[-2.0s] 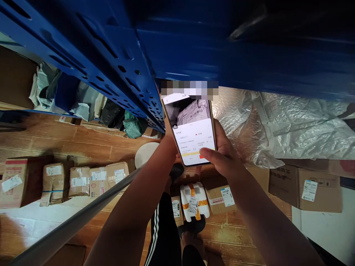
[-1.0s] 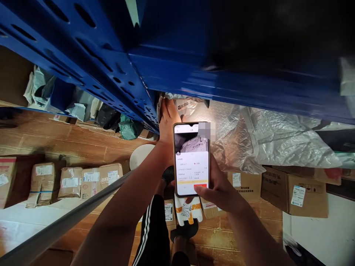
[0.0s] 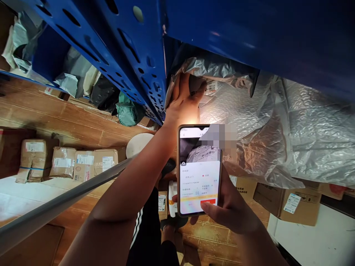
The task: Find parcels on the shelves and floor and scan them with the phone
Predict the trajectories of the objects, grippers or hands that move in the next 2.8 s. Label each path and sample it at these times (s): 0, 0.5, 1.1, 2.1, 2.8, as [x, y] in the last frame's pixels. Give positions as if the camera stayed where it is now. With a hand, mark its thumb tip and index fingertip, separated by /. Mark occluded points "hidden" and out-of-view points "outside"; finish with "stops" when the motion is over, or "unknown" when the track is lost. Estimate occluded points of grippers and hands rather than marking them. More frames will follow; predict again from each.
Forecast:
smartphone: [199, 170] [236, 210] [268, 247] outside [275, 256]
silvery white bubble mailer: [236, 118] [225, 119] [237, 114] [247, 111] hidden
crumpled gray plastic mailer: [208, 69] [185, 90] [185, 90] [184, 89] [239, 125]
left hand: [188, 107]/[205, 83] [210, 147]/[214, 124] [228, 141]/[249, 108] [222, 101]/[204, 66] [223, 154]/[234, 157]
right hand: [201, 205]/[200, 169] outside/[227, 197] outside/[254, 213] outside/[275, 240] outside/[258, 229]

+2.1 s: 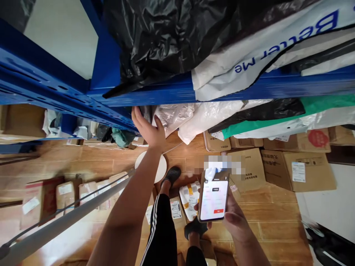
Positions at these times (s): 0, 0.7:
smartphone: [214, 194] [202, 187]
crumpled gray plastic mailer: [145, 115] [189, 122]
left hand: [157, 117]/[138, 107] [174, 144]/[179, 143]
right hand: [226, 216]/[214, 184] [211, 210]/[201, 180]

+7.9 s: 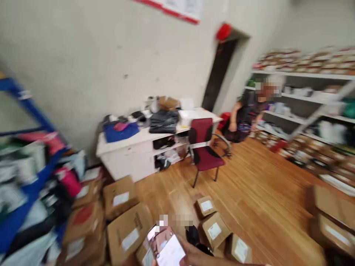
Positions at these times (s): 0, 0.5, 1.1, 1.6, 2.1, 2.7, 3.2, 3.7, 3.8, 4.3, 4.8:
smartphone: [168, 248] [239, 160] [258, 152] [238, 134] [241, 137] [246, 141] [249, 143] [252, 146] stops
right hand: outside/[165, 246] [251, 154]/[235, 155] [269, 150]/[256, 151] [245, 134]/[241, 136] [244, 136]/[246, 137] [241, 142]/[250, 140] [250, 141]/[254, 143] [263, 145]/[257, 147] [262, 146]/[257, 147] [259, 146]/[256, 146] [259, 146]/[256, 148]

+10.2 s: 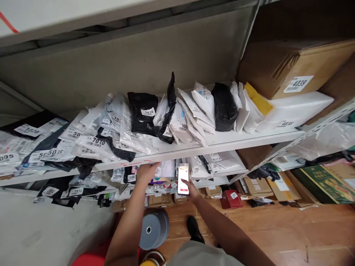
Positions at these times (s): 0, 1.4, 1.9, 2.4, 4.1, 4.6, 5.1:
smartphone: [183, 180] outside outside outside outside outside outside
flat light gray mailer with shipping label: [165, 169] hidden outside outside outside outside outside

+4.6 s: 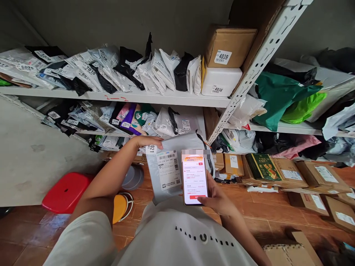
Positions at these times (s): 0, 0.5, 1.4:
flat light gray mailer with shipping label: [174, 166] [174, 166] [168, 155]
left hand: [162, 148]/[168, 147] [162, 148]/[170, 147] [158, 157]/[158, 150]
right hand: [197, 199]/[195, 169] [197, 198]/[194, 169] [202, 173]/[199, 163]

